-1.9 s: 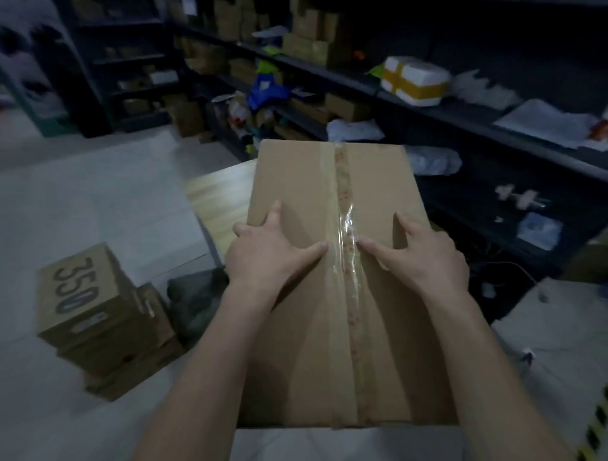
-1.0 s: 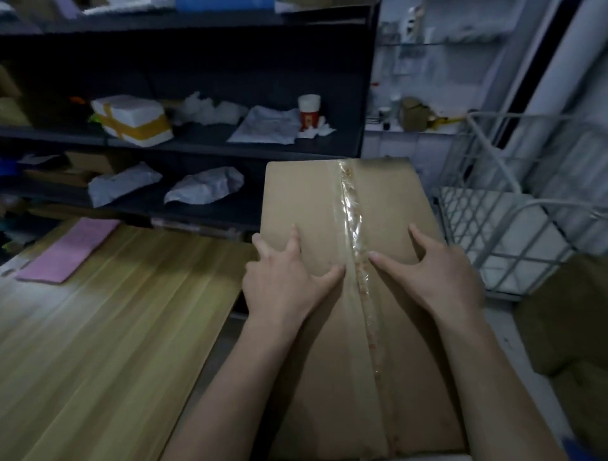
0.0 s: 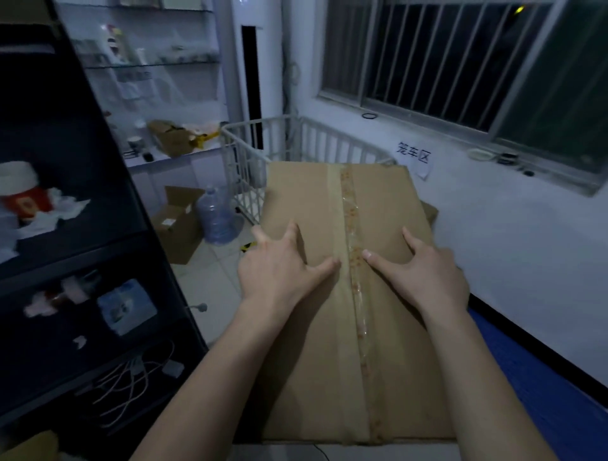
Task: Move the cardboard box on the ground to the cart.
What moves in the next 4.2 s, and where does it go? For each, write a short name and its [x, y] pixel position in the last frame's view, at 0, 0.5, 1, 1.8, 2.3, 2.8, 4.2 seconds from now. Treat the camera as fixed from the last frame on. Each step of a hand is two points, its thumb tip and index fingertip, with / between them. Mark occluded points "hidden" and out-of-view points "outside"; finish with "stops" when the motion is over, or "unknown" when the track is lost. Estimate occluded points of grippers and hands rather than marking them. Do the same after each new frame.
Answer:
taped brown cardboard box: [350, 285] [396, 252] [428, 210] [414, 175] [440, 182] [457, 189] [438, 240]
left hand: [338, 256]/[293, 227] [394, 224]/[360, 196] [429, 185]/[402, 165] [415, 155]/[403, 142] [441, 163]/[431, 154] [457, 177]/[443, 168] [438, 232]/[430, 220]
right hand: [364, 249]/[406, 226] [414, 224]/[451, 217] [447, 187]/[480, 186] [429, 158]/[458, 161] [458, 164]/[482, 173] [470, 177]/[492, 180] [451, 234]/[465, 240]

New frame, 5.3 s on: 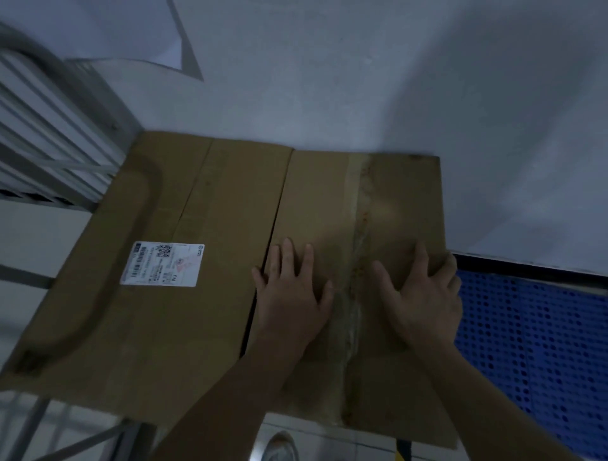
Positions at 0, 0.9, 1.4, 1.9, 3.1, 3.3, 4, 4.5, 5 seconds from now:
taped brown cardboard box: [353, 285] [345, 338] [345, 338] [345, 338] [345, 338] [345, 338] hidden hidden hidden

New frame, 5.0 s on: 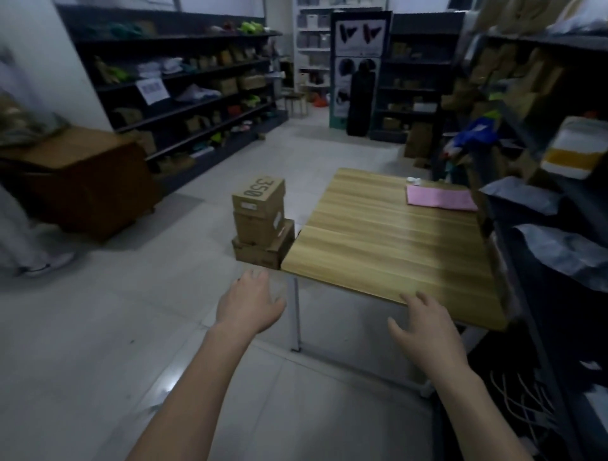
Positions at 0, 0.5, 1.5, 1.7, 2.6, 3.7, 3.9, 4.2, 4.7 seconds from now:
left hand: [282, 295]/[265, 278] [228, 247]/[217, 237] [221, 176]/[215, 175] [220, 166]/[215, 165] [199, 147]/[198, 146] [241, 166]/[236, 164] [245, 174]/[241, 172] [253, 180]/[251, 178] [254, 187]/[249, 181]
right hand: [391, 318]/[404, 296] [306, 257]/[319, 240] [266, 181]/[275, 177] [257, 166]/[267, 162] [227, 143]/[238, 138] [261, 160]/[265, 157] [260, 171]/[269, 170] [262, 183]/[272, 182] [264, 188]/[271, 185]

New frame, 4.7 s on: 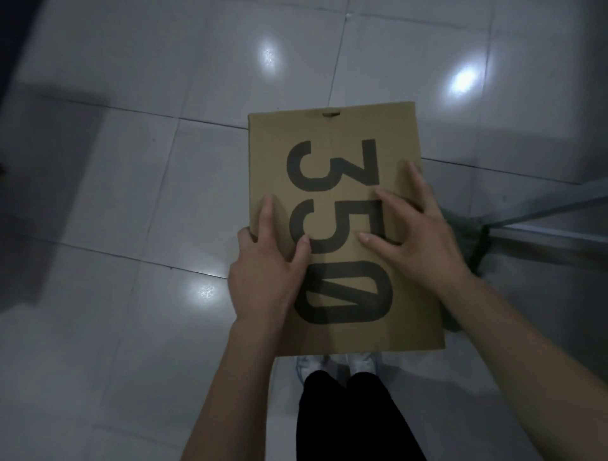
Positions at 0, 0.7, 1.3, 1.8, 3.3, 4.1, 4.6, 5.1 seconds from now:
shoebox marked 350: [339, 228] [325, 226] [339, 176] hidden hidden hidden hidden hidden
left hand: [304, 233]/[263, 195] [303, 236]/[251, 208] [306, 191]/[206, 117] unknown
right hand: [360, 237]/[376, 188] [352, 221]/[372, 172] [410, 147]/[435, 57] unknown

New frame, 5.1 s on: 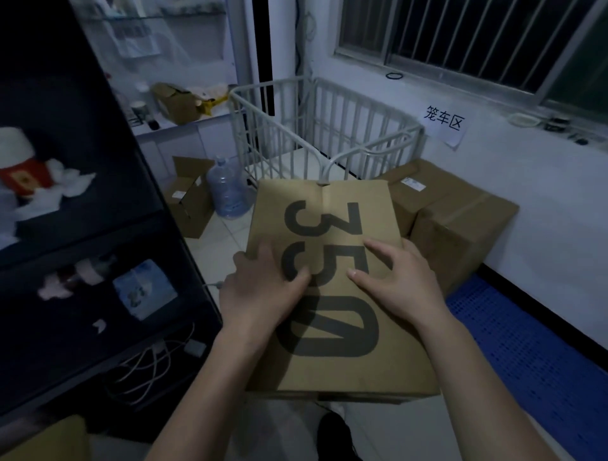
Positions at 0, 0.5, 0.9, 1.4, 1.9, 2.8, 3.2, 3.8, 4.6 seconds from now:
shoebox marked 350: [331, 280] [353, 178] [357, 152] [389, 156] [400, 156] [365, 156] [365, 190] [352, 237] [347, 250]
left hand: [309, 260]/[276, 248] [337, 161]/[313, 150] [346, 133]/[330, 121] [380, 141]/[366, 132] [397, 139]/[387, 129] [358, 151]/[355, 139] [359, 186]/[357, 173] [348, 234]/[346, 223] [341, 251]/[343, 237]
right hand: [349, 268]/[363, 234] [365, 171]/[376, 156] [369, 147]/[386, 140] [400, 154]/[415, 148] [411, 157]/[426, 156] [375, 156]/[389, 155] [372, 192]/[387, 191] [356, 239]/[370, 240] [349, 254]/[363, 251]

